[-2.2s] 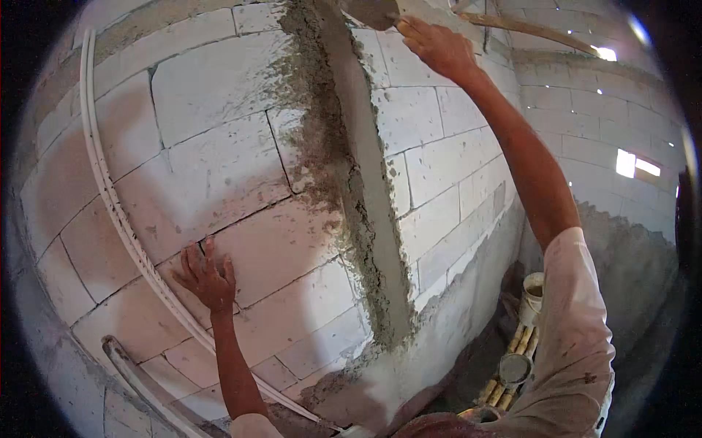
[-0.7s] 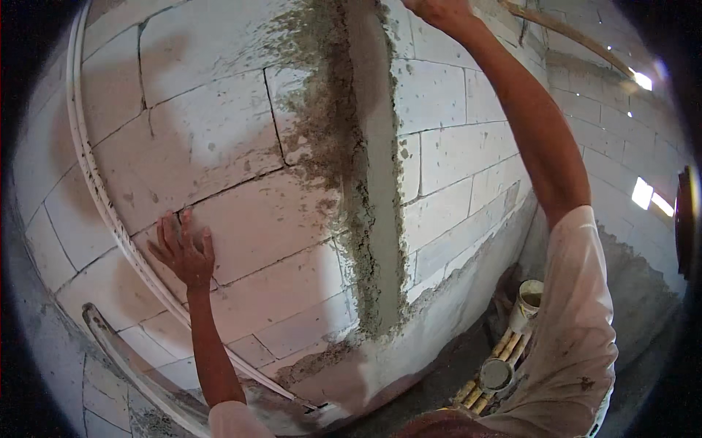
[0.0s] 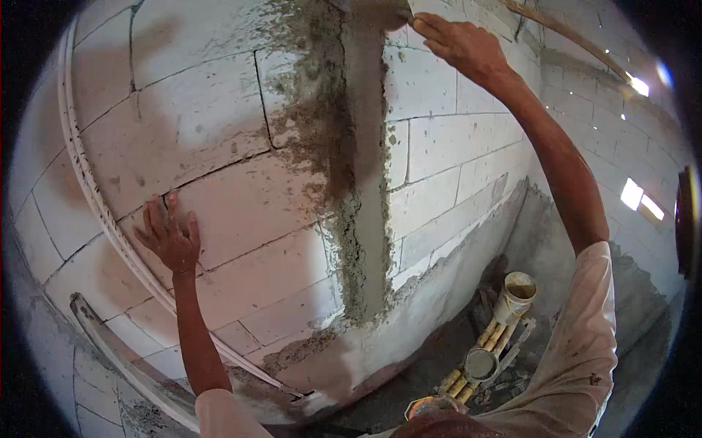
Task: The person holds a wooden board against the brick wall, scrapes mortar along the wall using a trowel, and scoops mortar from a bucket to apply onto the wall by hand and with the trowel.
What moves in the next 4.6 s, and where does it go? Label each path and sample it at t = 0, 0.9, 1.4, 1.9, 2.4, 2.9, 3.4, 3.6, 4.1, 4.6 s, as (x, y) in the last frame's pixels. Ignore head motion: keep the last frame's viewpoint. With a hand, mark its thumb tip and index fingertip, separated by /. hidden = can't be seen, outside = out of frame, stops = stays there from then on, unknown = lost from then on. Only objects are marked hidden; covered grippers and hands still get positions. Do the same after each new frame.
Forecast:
steel trowel with wooden handle: (389, 13) (408, 90) (401, 131) (396, 178) (393, 188) (393, 211) (390, 272) (391, 222) (394, 230) (385, 257)
right hand: (425, 38)/(422, 14) (443, 123)/(438, 99) (442, 170)/(429, 150) (442, 209)/(429, 187) (438, 225)/(425, 207) (436, 253)/(420, 237) (426, 288)/(408, 276) (433, 264)/(416, 247) (436, 269)/(416, 256) (427, 295)/(411, 280)

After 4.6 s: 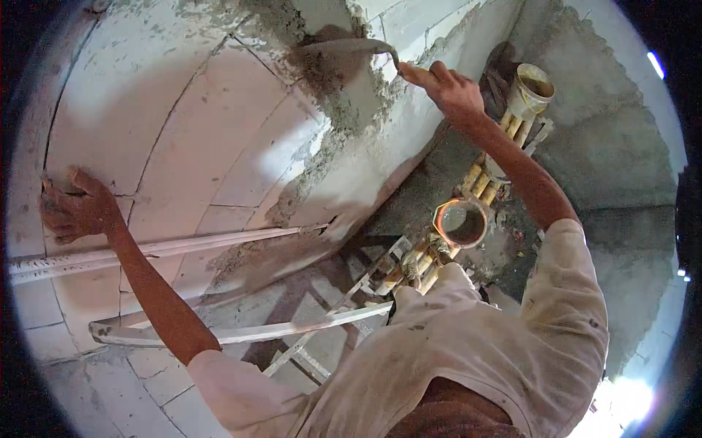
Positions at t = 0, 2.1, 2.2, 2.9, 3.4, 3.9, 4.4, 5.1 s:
steel trowel with wooden handle: (362, 46) (488, 273) (482, 263) (458, 224) (481, 282) (489, 286) (489, 291) (478, 246)
orange mortar bucket with yellow handle: (461, 222) (461, 222) (461, 222) (461, 222) (461, 222) (469, 220) (466, 226) (440, 217)
left hand: (77, 158)/(51, 167) (74, 172)/(47, 188) (75, 174)/(47, 189) (374, 265)/(384, 274) (432, 229)/(420, 227) (448, 221)/(444, 227) (447, 228)/(438, 222) (408, 237)/(404, 239)
right hand: (436, 88)/(409, 70) (489, 293)/(491, 294) (485, 282)/(487, 284) (456, 263)/(466, 253) (465, 308)/(474, 308) (471, 307)/(477, 306) (472, 310)/(478, 312) (474, 273)/(481, 273)

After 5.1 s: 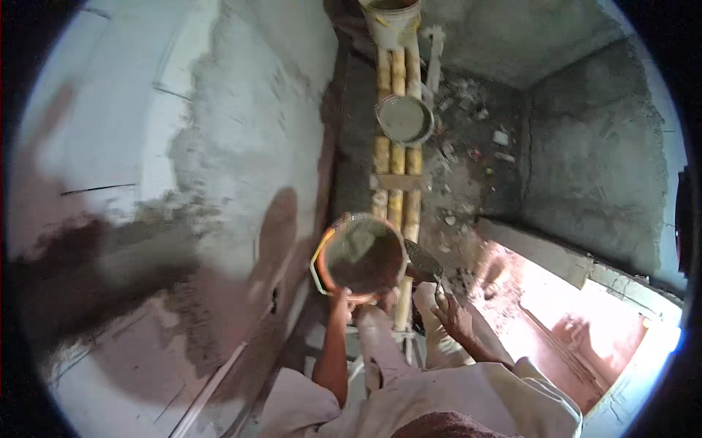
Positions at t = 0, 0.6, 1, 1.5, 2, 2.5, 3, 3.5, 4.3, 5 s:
steel trowel with wooden handle: (424, 266) (296, 253) (313, 186) (323, 203) (319, 186) (330, 191) (315, 180) (314, 57) (337, 5) outside
orange mortar bucket with yellow handle: (361, 257) (294, 311) (288, 200) (302, 204) (284, 154) (292, 137) (277, 170) outside hidden outside
left hand: (345, 286)/(344, 288) (299, 320)/(297, 319) (315, 277)/(310, 271) (308, 258)/(303, 259) (327, 279)/(310, 268) (315, 259)/(309, 255) (305, 251)/(296, 254) (291, 51)/(265, 71) outside (305, 17)/(294, 20)
right hand: (434, 306)/(445, 293) (340, 265)/(328, 254) (364, 196)/(349, 192) (370, 205)/(360, 202) (363, 187)/(359, 185) (372, 201)/(359, 197) (365, 166)/(346, 158) (362, 49)/(346, 50) outside outside

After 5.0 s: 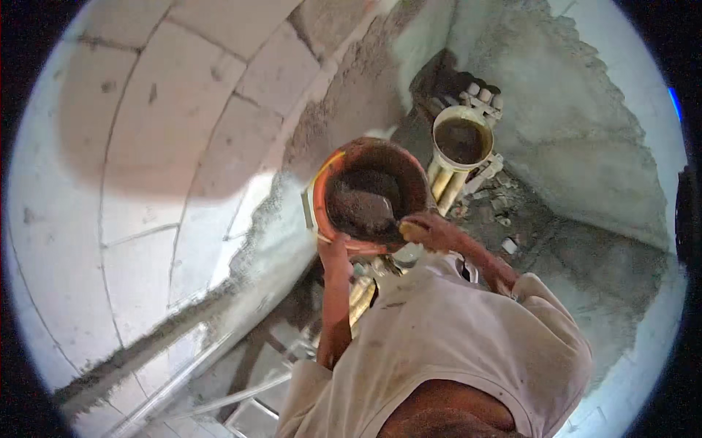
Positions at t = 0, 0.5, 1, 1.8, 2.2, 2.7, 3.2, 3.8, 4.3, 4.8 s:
steel trowel with wooden handle: (371, 212) (454, 73) outside (387, 158) (407, 142) (398, 189) (401, 141) (406, 18) (393, 34) (395, 33)
orange mortar bucket with yellow handle: (370, 197) (354, 183) (337, 216) (365, 157) (388, 147) (400, 172) (378, 153) (372, 168) (360, 186) (359, 189)
left hand: (341, 230)/(333, 227) (332, 204)/(321, 197) (323, 232)/(316, 225) (345, 197)/(327, 187) (360, 190)/(350, 181) (372, 205)/(366, 204) (351, 186)/(337, 179) (347, 166)/(323, 156) (326, 192)/(310, 184) (327, 214)/(314, 210)
right hand: (408, 229)/(404, 223) (455, 125)/(453, 113) (336, 17)/(359, 13) (429, 195)/(421, 174) (435, 149)/(434, 138) (423, 199)/(422, 202) (445, 163)/(434, 168) (371, 43)/(391, 39) (389, 51)/(387, 53) (390, 49)/(386, 48)

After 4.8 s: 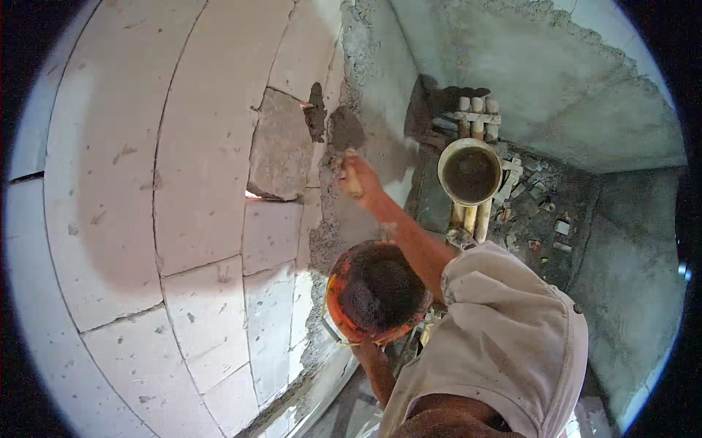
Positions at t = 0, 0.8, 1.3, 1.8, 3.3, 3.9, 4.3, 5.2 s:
steel trowel with wooden handle: (347, 134) (353, 148) (390, 264) (398, 258) (414, 155) (350, 134) (335, 140) (310, 133)
orange mortar bucket with yellow handle: (377, 291) (375, 303) (379, 279) (387, 271) (372, 273) (365, 310) (372, 305) (366, 292)
left hand: (355, 326)/(348, 318) (357, 315)/(332, 299) (372, 320)/(364, 317) (373, 316)/(368, 317) (361, 303)/(343, 297) (355, 336)/(338, 327) (361, 341)/(351, 336) (361, 327)/(350, 323)
right hand: (350, 155)/(347, 151) (364, 204)/(368, 183) (419, 271)/(412, 257) (419, 262)/(413, 250) (425, 221)/(425, 204) (363, 161)/(358, 164) (357, 155)/(345, 161) (322, 154)/(314, 167)

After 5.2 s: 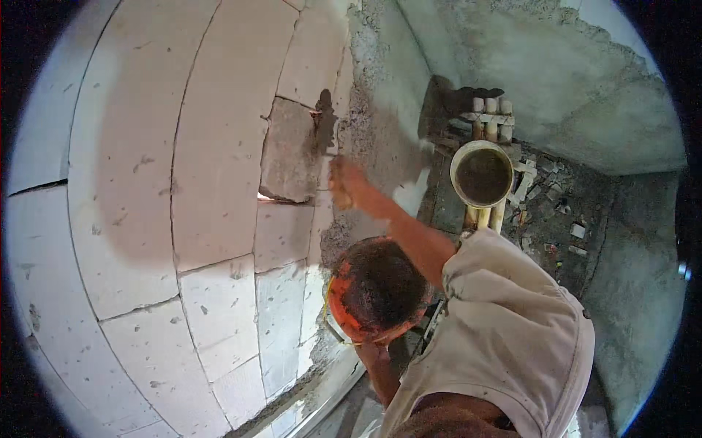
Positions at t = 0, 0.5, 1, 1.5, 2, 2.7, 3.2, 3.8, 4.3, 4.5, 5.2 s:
steel trowel with wooden handle: (326, 134) (386, 224) (401, 296) (411, 290) (402, 293) (400, 307) (403, 297) (506, 116) (264, 198) (382, 291) (397, 295)
orange mortar bucket with yellow handle: (377, 290) (383, 289) (376, 313) (390, 309) (387, 304) (384, 312) (390, 279) (371, 291) (361, 309) (371, 296) (388, 290)
left hand: (369, 324)/(360, 319) (370, 325)/(361, 319) (370, 338)/(362, 331) (381, 339)/(378, 336) (368, 335)/(363, 330) (367, 338)/(351, 323) (372, 312)/(362, 303) (360, 325)/(346, 318) (360, 327)/(328, 310) (362, 326)/(350, 317) (377, 325)/(370, 321)
right hand: (337, 155)/(329, 167) (414, 265)/(413, 255) (425, 294)/(416, 281) (431, 296)/(432, 283) (432, 302)/(424, 294) (437, 312)/(429, 310) (429, 316)/(433, 314) (459, 161)/(470, 152) (307, 271)/(306, 237) (414, 306)/(413, 290) (428, 309)/(433, 311)

